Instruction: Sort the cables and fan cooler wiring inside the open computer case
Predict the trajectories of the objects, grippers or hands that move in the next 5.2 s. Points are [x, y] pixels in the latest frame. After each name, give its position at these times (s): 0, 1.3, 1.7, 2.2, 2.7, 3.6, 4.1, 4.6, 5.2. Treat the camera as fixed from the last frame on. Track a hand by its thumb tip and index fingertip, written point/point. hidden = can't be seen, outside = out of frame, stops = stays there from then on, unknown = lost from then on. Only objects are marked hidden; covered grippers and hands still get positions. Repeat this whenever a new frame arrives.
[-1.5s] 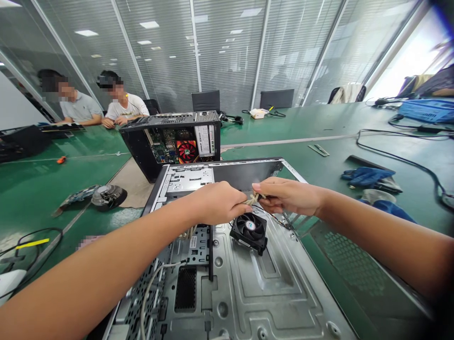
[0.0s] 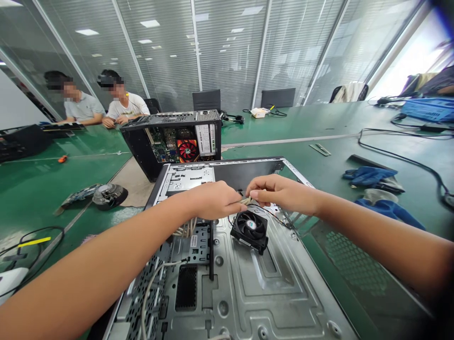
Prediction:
left hand: [247, 209]/[227, 214] [248, 211]/[233, 213] [247, 214]/[233, 219] [247, 213]/[236, 216] [244, 204]/[232, 208] [240, 203]/[233, 199] [238, 208]/[229, 208] [228, 207]/[228, 208] [232, 210]/[227, 208]
right hand: [248, 196]/[254, 202] [247, 205]/[260, 214] [247, 215]/[246, 214] [248, 210]/[252, 215] [248, 199]/[261, 208] [245, 198]/[260, 207] [244, 206]/[253, 212] [244, 206]/[258, 219] [244, 209]/[256, 217]

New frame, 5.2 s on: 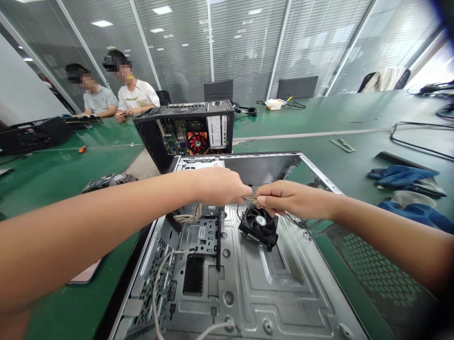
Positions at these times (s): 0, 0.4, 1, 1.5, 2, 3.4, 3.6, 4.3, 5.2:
bundle of beige cables: [253, 197] [256, 200] [253, 203] [252, 200] [255, 199] [260, 200] [262, 201] [261, 200] [258, 199]
left hand: [242, 204]/[237, 202] [243, 202]/[238, 201] [248, 208]/[238, 211] [244, 203]/[238, 210] [247, 203]/[240, 203] [259, 206]/[244, 211] [260, 206]/[247, 213] [260, 204]/[245, 208] [256, 204]/[243, 209]
right hand: [256, 203]/[268, 212] [258, 204]/[273, 214] [255, 203]/[264, 219] [254, 208]/[258, 207] [259, 203]/[273, 212] [261, 207]/[275, 210] [262, 204]/[277, 211] [261, 201]/[272, 210] [258, 202]/[271, 211]

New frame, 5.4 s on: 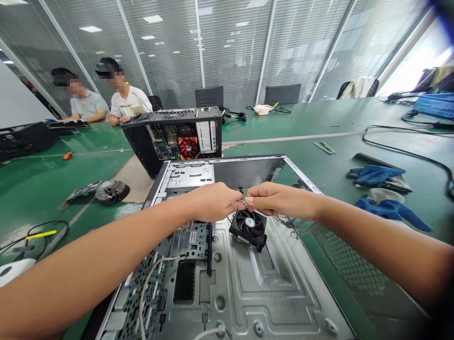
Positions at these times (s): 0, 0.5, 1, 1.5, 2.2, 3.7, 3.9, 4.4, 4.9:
bundle of beige cables: [244, 201] [244, 204] [244, 201] [248, 198] [253, 197] [248, 203] [247, 205] [245, 208] [248, 203]
left hand: [243, 206]/[231, 211] [244, 208]/[231, 212] [243, 206]/[231, 209] [246, 203]/[233, 205] [250, 203]/[238, 202] [249, 211]/[231, 217] [247, 212]/[234, 224] [246, 215]/[233, 222] [249, 210]/[234, 215]
right hand: [244, 204]/[255, 212] [244, 207]/[260, 213] [245, 204]/[258, 214] [248, 196]/[263, 211] [254, 193]/[267, 209] [248, 203]/[263, 213] [246, 206]/[263, 215] [246, 214]/[261, 224] [247, 212]/[255, 210]

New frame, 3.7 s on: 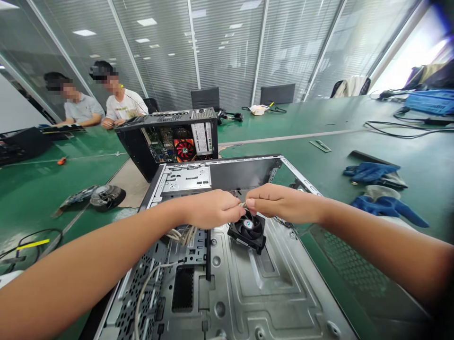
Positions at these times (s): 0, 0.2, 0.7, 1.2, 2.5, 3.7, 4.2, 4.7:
bundle of beige cables: [244, 206] [244, 208] [242, 211] [244, 206] [239, 195] [240, 200] stops
left hand: [245, 215]/[227, 222] [244, 215]/[231, 228] [243, 218]/[230, 225] [245, 213]/[231, 219] [239, 198]/[224, 202] [241, 205]/[229, 208] [237, 204]/[227, 205] [238, 207]/[228, 205]
right hand: [244, 207]/[260, 216] [242, 210]/[260, 218] [243, 218]/[259, 227] [243, 216]/[252, 213] [243, 199]/[246, 195] [241, 200]/[262, 210] [240, 197]/[256, 212] [242, 200]/[260, 211]

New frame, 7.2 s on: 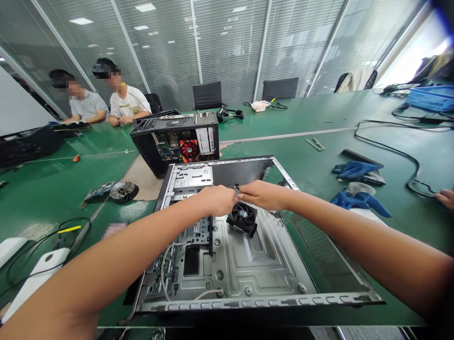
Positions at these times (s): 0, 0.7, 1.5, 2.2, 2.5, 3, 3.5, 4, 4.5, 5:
left hand: [239, 199]/[228, 205] [236, 200]/[226, 202] [235, 202]/[227, 201] [232, 194]/[227, 192] [232, 193]/[226, 192] [232, 194]/[227, 194] [233, 197]/[226, 200] [235, 200]/[229, 199] [233, 194]/[234, 209] [235, 199]/[228, 208]

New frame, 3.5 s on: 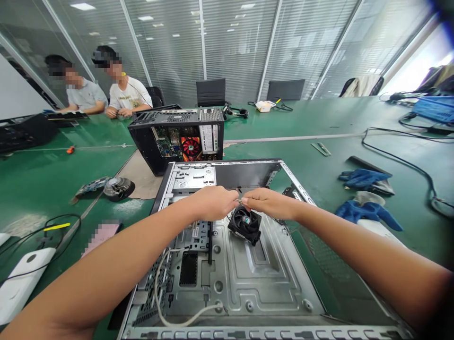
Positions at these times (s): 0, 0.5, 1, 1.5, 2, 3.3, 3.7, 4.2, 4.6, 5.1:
bundle of beige cables: [240, 200] [245, 202] [242, 201] [244, 198] [243, 202] [244, 200] [244, 200] [244, 194] stops
left hand: [239, 203]/[230, 206] [241, 207]/[233, 204] [239, 200]/[240, 217] [242, 207]/[233, 215] [244, 210]/[243, 222] [243, 205]/[235, 215] [242, 207]/[231, 217] [243, 195]/[228, 204] [240, 190]/[226, 200] [242, 194]/[227, 205]
right hand: [241, 201]/[253, 212] [245, 203]/[259, 214] [243, 201]/[255, 208] [246, 195]/[256, 209] [245, 205]/[253, 213] [245, 201]/[247, 205] [246, 202]/[249, 208] [246, 195]/[244, 197] [247, 194]/[249, 200] [247, 194]/[245, 196]

